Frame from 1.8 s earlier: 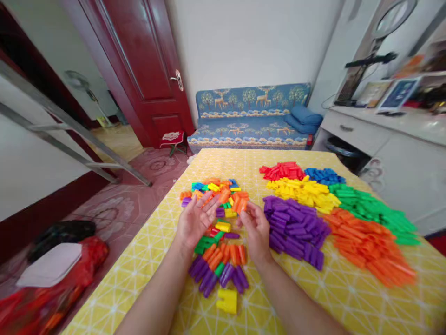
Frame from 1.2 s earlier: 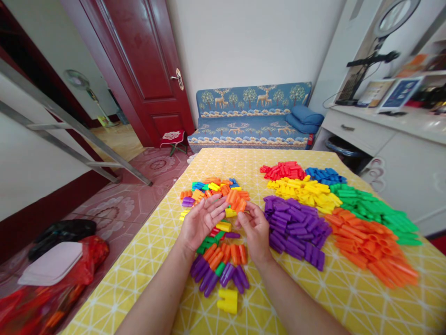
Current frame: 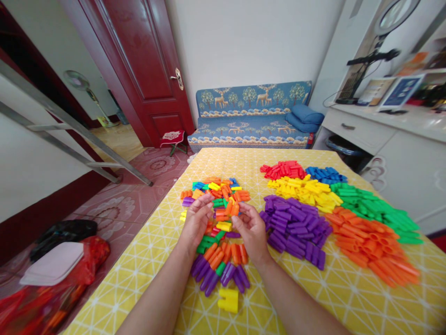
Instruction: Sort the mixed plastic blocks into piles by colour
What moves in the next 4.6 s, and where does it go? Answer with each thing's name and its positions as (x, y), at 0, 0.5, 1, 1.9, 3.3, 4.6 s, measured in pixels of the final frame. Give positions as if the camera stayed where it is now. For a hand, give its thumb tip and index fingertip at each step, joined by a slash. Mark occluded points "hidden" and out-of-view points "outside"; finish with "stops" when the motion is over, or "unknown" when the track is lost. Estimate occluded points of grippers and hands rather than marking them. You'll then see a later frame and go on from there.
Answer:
orange plastic block: (233, 208) (239, 209) (364, 225) hidden hidden hidden
blue plastic block: hidden hidden (240, 210) (240, 210) (237, 221) (237, 221)
left hand: (213, 205)/(210, 197) (230, 218)/(233, 210) (231, 218)/(232, 211) (226, 213)/(230, 209) (228, 218)/(233, 207) (230, 216)/(234, 211)
right hand: (234, 217)/(237, 206) (240, 216)/(243, 205) (362, 229)/(359, 218) (248, 227)/(240, 210) (236, 223)/(231, 211) (238, 221)/(232, 216)

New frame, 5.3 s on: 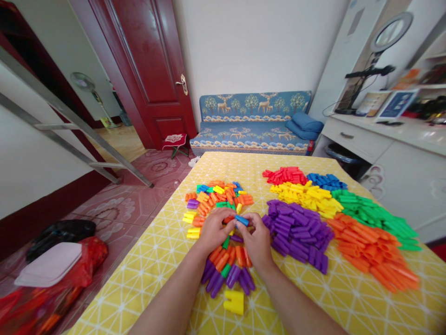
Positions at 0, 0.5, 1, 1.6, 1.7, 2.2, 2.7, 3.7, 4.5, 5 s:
blue plastic block: (242, 221) (238, 220) (241, 221) (244, 217) (246, 218) (314, 185) (333, 178) (325, 180) hidden hidden
left hand: (237, 221)/(240, 217) (234, 221)/(239, 216) (233, 216)/(240, 210) (239, 219)/(247, 211) (239, 216)/(245, 210) (240, 214)/(244, 210) stops
right hand: (238, 221)/(242, 220) (238, 222)/(238, 220) (237, 223)/(239, 214) (243, 222)/(242, 210) (245, 220)/(245, 208) (306, 182)/(308, 185) (325, 177)/(330, 176) (319, 182)/(326, 178) (303, 175)/(303, 168) (243, 222)/(242, 204)

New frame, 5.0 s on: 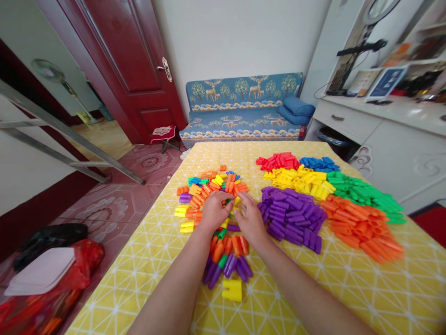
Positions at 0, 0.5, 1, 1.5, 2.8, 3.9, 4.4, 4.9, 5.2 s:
yellow plastic block: hidden (233, 214) (232, 214) (316, 173) hidden hidden hidden hidden hidden
wide green plastic block: hidden hidden hidden hidden (221, 201) (282, 181) (362, 172) hidden hidden
left hand: (232, 202)/(236, 198) (230, 193)/(233, 203) (225, 190)/(233, 200) (227, 191)/(232, 202) (214, 186)/(218, 203) (231, 196)/(234, 200) stops
right hand: (238, 211)/(236, 193) (233, 216)/(228, 207) (229, 215)/(227, 212) (311, 174)/(319, 173) (227, 219)/(216, 207) (281, 186)/(283, 177) (352, 173)/(355, 173) (330, 163)/(328, 162) (242, 213)/(235, 206)

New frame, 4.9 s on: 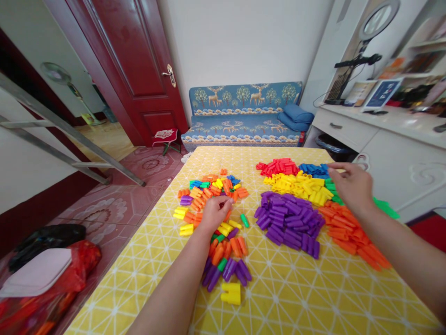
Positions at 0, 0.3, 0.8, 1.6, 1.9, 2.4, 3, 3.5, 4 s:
single green plastic peg block: (245, 221) (245, 221) (238, 223) (237, 218) (250, 211) (373, 172) hidden hidden hidden
left hand: (232, 200)/(234, 206) (230, 199)/(232, 205) (231, 200)/(233, 206) (231, 200)/(233, 207) (232, 201)/(233, 207) (232, 201)/(233, 207) (232, 200)/(233, 206) (225, 194)/(228, 199) (227, 196)/(229, 200)
right hand: (328, 170)/(325, 169) (242, 217)/(235, 209) (239, 225)/(227, 215) (236, 221)/(232, 216) (250, 213)/(251, 206) (360, 176)/(368, 170) (360, 192)/(367, 187) (247, 212)/(243, 202) (226, 220)/(225, 209)

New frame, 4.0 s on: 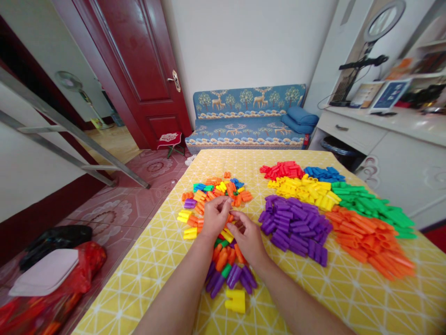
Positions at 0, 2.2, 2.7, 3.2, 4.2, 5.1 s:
purple plastic block: hidden hidden (222, 217) (233, 222) (268, 214) hidden
left hand: (231, 200)/(233, 204) (232, 202)/(230, 214) (214, 192)/(230, 207) (229, 198)/(244, 212) (227, 195)/(234, 203) (219, 190)/(228, 196)

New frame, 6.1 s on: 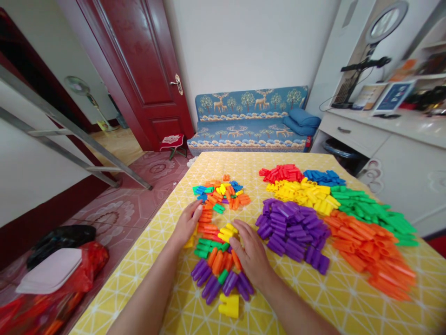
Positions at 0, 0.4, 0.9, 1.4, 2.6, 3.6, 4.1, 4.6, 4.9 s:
bunch of mixed-colour blocks: (216, 202) (217, 200) (216, 202) (206, 208) stops
orange plastic block: hidden hidden hidden hidden hidden (234, 235) (237, 238) (254, 230) (321, 208)
left hand: (202, 207)/(204, 202) (243, 204)/(242, 190) (241, 211)/(248, 204) (232, 225)/(236, 222) (216, 217)/(226, 212) (222, 232)/(232, 224) (225, 224)/(229, 219) stops
right hand: (233, 238)/(231, 223) (233, 237)/(231, 226) (239, 232)/(234, 225) (240, 234)/(234, 236) (242, 245)/(229, 225) (237, 246)/(230, 226) (234, 245)/(235, 235) (259, 231)/(257, 224) (328, 206)/(330, 203)

